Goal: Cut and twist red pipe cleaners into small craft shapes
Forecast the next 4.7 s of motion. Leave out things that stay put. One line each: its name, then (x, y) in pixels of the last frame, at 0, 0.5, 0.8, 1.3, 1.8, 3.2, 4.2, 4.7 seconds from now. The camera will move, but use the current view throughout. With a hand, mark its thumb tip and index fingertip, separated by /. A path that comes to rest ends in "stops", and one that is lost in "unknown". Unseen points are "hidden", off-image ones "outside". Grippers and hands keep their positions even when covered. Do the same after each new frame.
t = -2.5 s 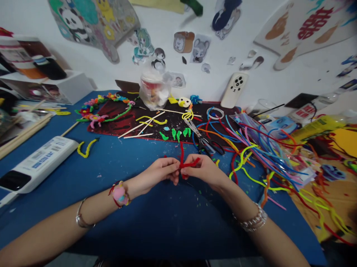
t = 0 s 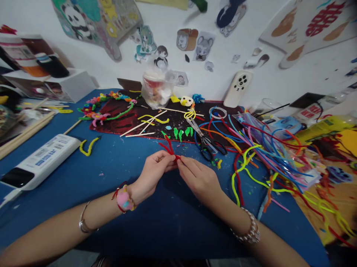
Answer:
red pipe cleaner piece: (176, 157) (178, 159) (182, 158) (181, 161) (183, 163) (183, 164) (186, 161) (182, 159)
left hand: (176, 156)/(174, 161) (181, 159)/(179, 163) (181, 158)/(185, 159) (185, 167)/(185, 174) (183, 163)/(185, 176) (184, 170)/(180, 182) (186, 167)/(187, 179) (182, 165)/(182, 176)
right hand: (182, 170)/(175, 163) (182, 162)/(178, 159) (182, 161)/(179, 154) (184, 159)/(180, 160) (187, 159)/(184, 158) (187, 160)/(183, 158) (190, 156)/(185, 154) (183, 163)/(182, 171)

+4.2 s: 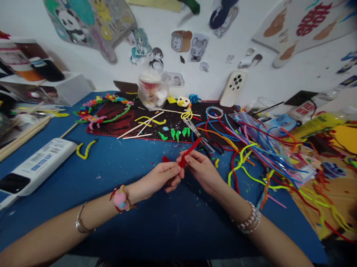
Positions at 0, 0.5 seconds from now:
right hand: (186, 156)/(181, 154) (179, 163)/(179, 172)

